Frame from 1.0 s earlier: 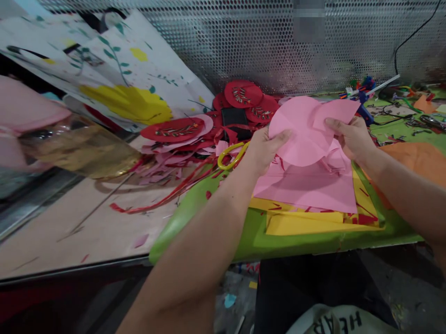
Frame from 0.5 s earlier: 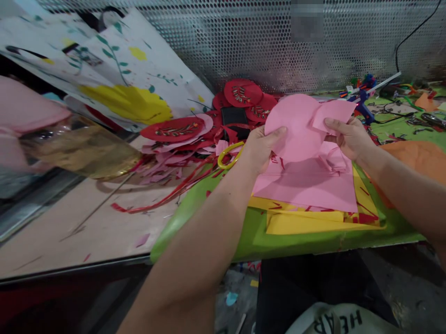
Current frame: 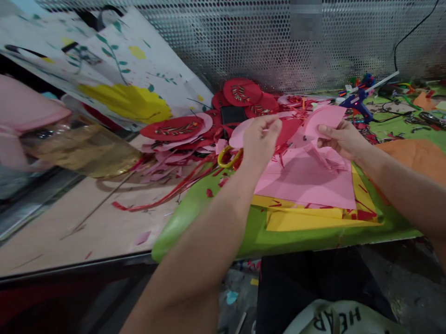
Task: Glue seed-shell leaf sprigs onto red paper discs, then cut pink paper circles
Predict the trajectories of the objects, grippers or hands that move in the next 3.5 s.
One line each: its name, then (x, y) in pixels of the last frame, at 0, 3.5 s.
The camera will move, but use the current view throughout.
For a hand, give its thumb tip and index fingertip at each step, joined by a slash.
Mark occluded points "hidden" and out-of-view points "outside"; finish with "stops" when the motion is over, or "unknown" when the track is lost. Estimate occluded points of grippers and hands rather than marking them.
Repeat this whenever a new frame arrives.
red and yellow scissors: (229, 157) (253, 123)
left hand: (280, 119)/(278, 116) (270, 119)/(265, 112)
right hand: (317, 127)/(321, 128) (334, 106)/(336, 111)

